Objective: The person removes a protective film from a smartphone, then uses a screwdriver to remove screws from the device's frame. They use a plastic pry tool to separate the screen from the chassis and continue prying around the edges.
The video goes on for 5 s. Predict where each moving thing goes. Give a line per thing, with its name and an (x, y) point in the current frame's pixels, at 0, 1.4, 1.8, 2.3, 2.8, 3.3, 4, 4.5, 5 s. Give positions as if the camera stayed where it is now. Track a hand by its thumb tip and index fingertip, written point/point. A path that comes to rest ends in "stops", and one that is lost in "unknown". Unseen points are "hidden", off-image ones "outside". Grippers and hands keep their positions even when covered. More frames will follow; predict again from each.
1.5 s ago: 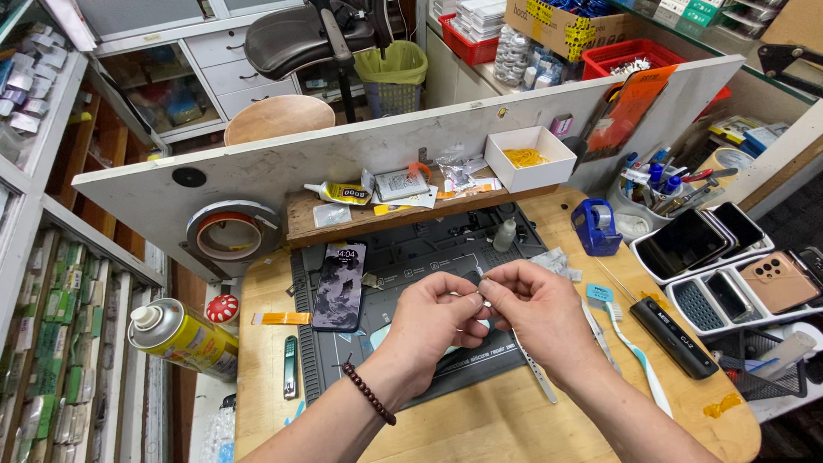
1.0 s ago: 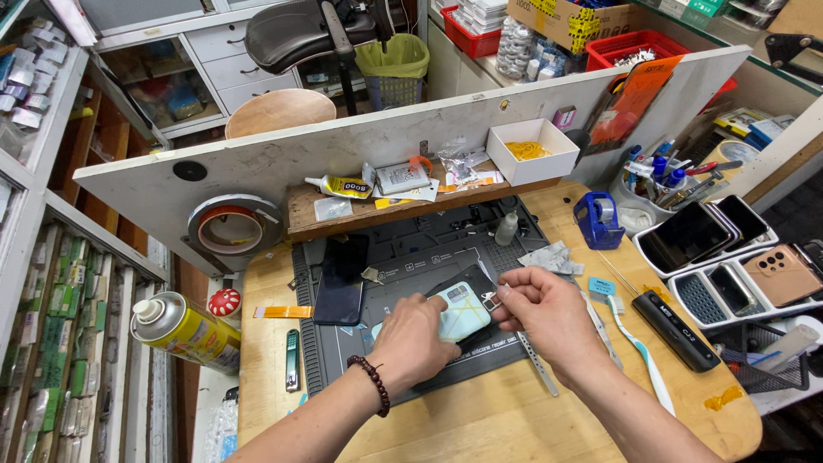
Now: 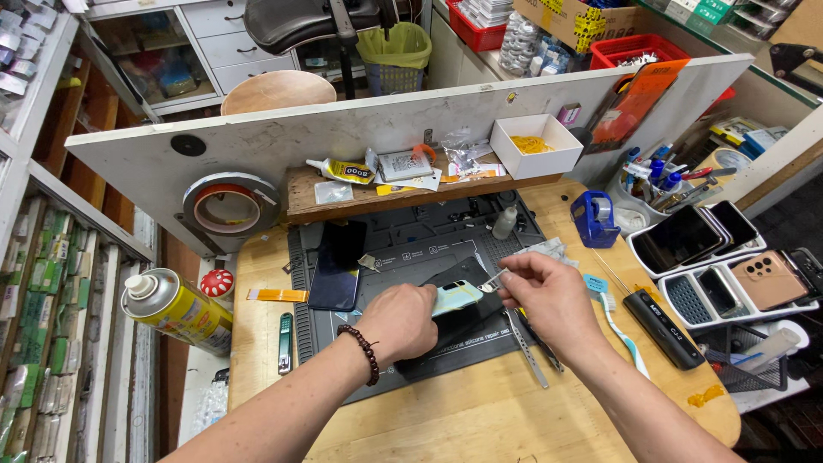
light blue phone wrapped in rubber bands: (437, 304) (438, 297) (450, 305) (458, 303) (460, 299) (462, 302) (468, 304) stops
small SIM tray: (491, 283) (465, 288) (473, 292) (483, 297) (486, 293) (486, 292) (481, 296) hidden hidden
left hand: (419, 322)/(424, 309) (419, 307)/(444, 295) (433, 312)/(449, 293) (442, 312)/(457, 298) (444, 310)/(461, 297) (445, 309)/(462, 299) (463, 315)/(447, 299) stops
right hand: (504, 276)/(499, 268) (471, 288)/(472, 281) (479, 296)/(479, 289) (486, 297)/(488, 289) (498, 296)/(497, 284) (493, 300)/(499, 295) (484, 290)/(492, 289) (523, 277)/(533, 258) (503, 286)/(510, 280)

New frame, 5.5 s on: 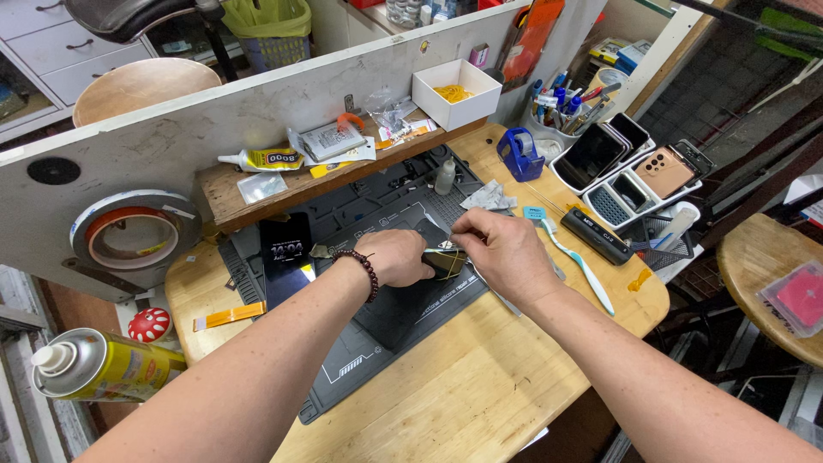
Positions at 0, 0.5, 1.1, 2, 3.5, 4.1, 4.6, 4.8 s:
light blue phone wrapped in rubber bands: (432, 261) (434, 259) (396, 248) (412, 260) (422, 264) (408, 266) (422, 274) (419, 271)
left hand: (430, 275)/(413, 264) (430, 276)/(414, 265) (420, 236)/(416, 241) (411, 237)/(422, 228) (418, 236)/(382, 225) (386, 223)/(409, 239) (376, 238)/(376, 253) (327, 254)/(271, 237)
right hand: (457, 239)/(458, 233) (453, 269)/(453, 254) (468, 263)/(478, 233) (445, 291)/(450, 232) (447, 293)/(454, 249) (433, 295)/(446, 290) (440, 294)/(436, 291) (450, 292)/(437, 294)

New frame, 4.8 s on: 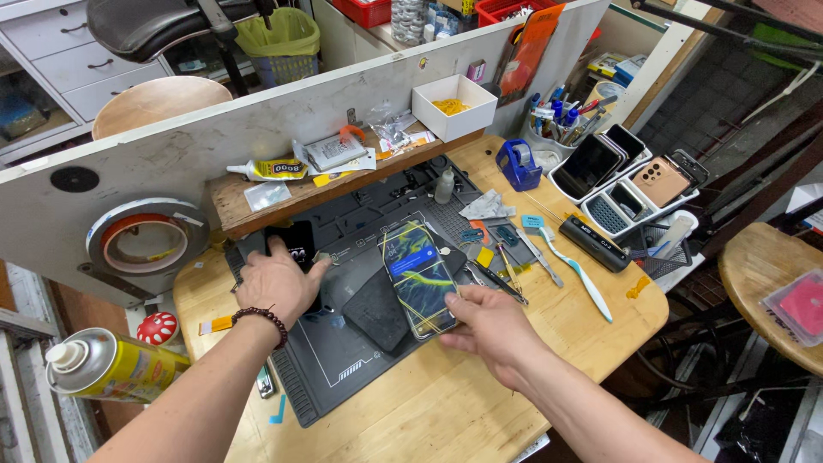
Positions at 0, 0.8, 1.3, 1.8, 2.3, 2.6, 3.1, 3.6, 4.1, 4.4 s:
light blue phone wrapped in rubber bands: (419, 278) (414, 287) (410, 284) (410, 284) (410, 284) (410, 284) (410, 284) (414, 289) (384, 284) (397, 277)
blue smartphone with clock lock screen: (293, 255) (324, 262) (329, 218) (320, 228) (335, 166) (373, 143) (377, 135) (371, 142) stops
small dark film scrap: hidden hidden (346, 281) (410, 241) hidden hidden hidden hidden hidden hidden
left hand: (331, 261)/(277, 244) (336, 272)/(321, 255) (303, 211)/(346, 218) (271, 215)/(344, 215) (340, 198)/(317, 167) (375, 178)/(357, 143) (375, 170)/(356, 132) (383, 171)/(366, 144) (367, 280)/(384, 277) (377, 276)/(399, 270)
right hand: (450, 298)/(438, 301) (436, 308)/(445, 302) (355, 331)/(368, 271) (410, 252)/(408, 252) (372, 311)/(366, 307) (406, 288)/(399, 288) (441, 286)/(438, 290) (430, 306)/(436, 301) (411, 306)/(411, 300) (406, 275)/(410, 258)

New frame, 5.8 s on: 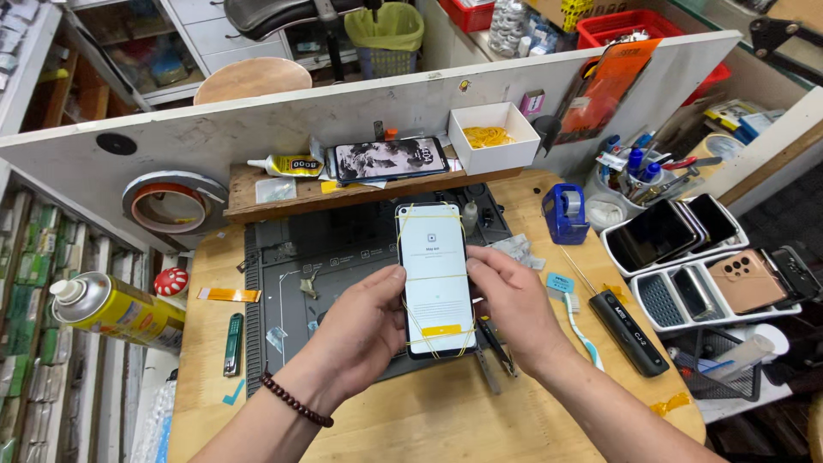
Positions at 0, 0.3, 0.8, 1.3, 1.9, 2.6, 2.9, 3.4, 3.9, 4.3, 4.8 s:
light blue phone wrapped in rubber bands: (435, 279) (439, 274) (426, 271) (417, 281) (407, 303) (319, 242) (318, 224) stops
gold iPhone: (651, 235) (651, 235) (651, 235) (651, 235) (651, 235) (651, 235) (651, 235) (651, 235) (649, 234) (640, 234) (652, 188)
black rectangular pad: (375, 317) (375, 317) (375, 317) (375, 317) (375, 317) (375, 317) (375, 317) (375, 317) (403, 313) (398, 311) (396, 308)
left hand: (399, 271)/(431, 270) (400, 266)/(432, 264) (394, 255)/(427, 257) (395, 262)/(427, 265) (385, 284)/(414, 290) (304, 251)/(321, 250) (307, 230)/(319, 224) (322, 227)/(336, 231) (428, 285)/(420, 268) (414, 358)/(397, 265) (448, 342)/(421, 257)
right hand: (470, 269)/(454, 261) (463, 283)/(462, 249) (440, 341)/(469, 249) (441, 345)/(471, 260) (439, 342)/(449, 282) (451, 337)/(450, 318) (455, 339)/(455, 322) (466, 332)/(465, 318) (665, 230)/(689, 218) (652, 231)/(668, 234) (730, 187)/(723, 196)

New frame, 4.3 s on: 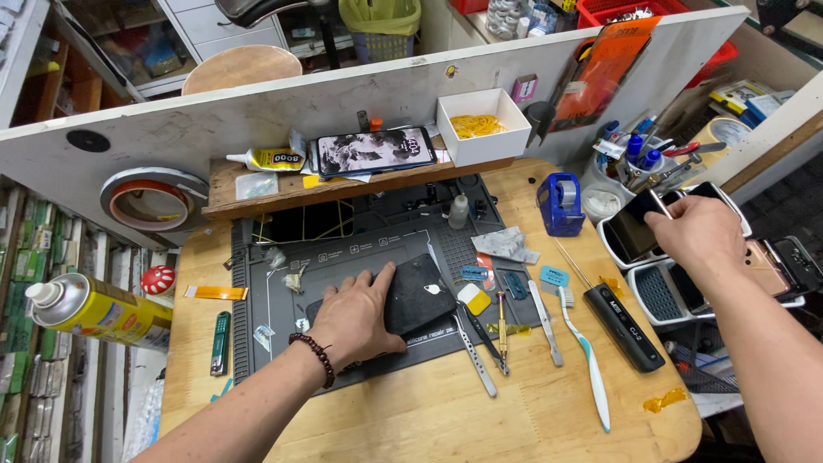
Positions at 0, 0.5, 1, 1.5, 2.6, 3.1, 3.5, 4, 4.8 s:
gold iPhone: (639, 224) (648, 178) (356, 268) (347, 280) (376, 275) (348, 309) (357, 305) stops
silver perforated tweezers: (475, 356) (475, 356) (475, 356) (475, 356) (475, 356) (471, 340) (469, 330) (477, 338) (489, 352)
left hand: (404, 354)/(386, 260) (437, 339)/(410, 252) (414, 307)/(377, 234) (358, 281)/(368, 259) (339, 272)/(358, 274) (343, 272)/(358, 269) (389, 291)/(382, 258) (397, 352)/(381, 262) (396, 349)/(378, 287)
right hand: (651, 221)/(668, 223) (731, 175)/(724, 185) (429, 282)/(422, 279) (411, 273)/(408, 255) (463, 258)/(453, 261) (404, 336)/(403, 344) (483, 343)/(499, 336) (437, 293)/(439, 287) (481, 280)/(486, 278)

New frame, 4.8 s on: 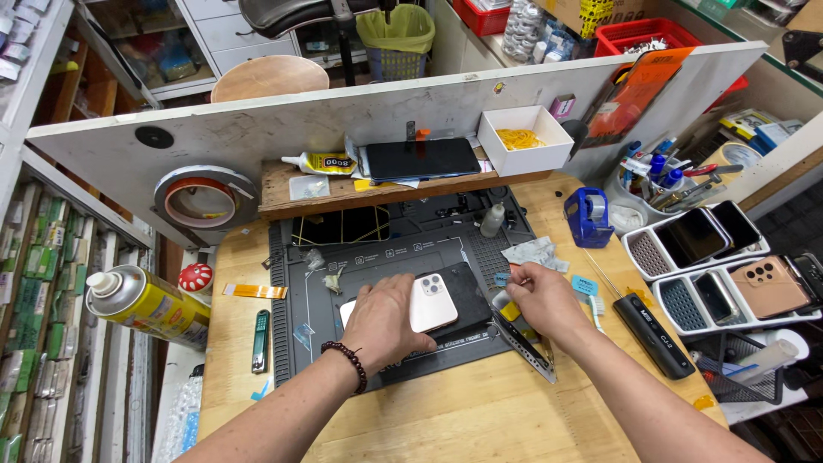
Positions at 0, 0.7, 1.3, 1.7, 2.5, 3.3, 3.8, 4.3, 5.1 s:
left hand: (432, 351)/(413, 290) (433, 353)/(412, 291) (434, 354)/(413, 296) (434, 351)/(414, 289) (442, 348)/(419, 292) (448, 342)/(425, 258) (524, 288)/(522, 284) (526, 284)/(525, 285) (505, 303)/(503, 297)
right hand: (508, 288)/(512, 287) (528, 284)/(533, 283) (510, 277)/(514, 273) (483, 300)/(475, 289) (493, 303)/(485, 286) (536, 282)/(543, 273) (609, 223)/(617, 215) (614, 219)/(625, 212) (654, 188)/(646, 191)

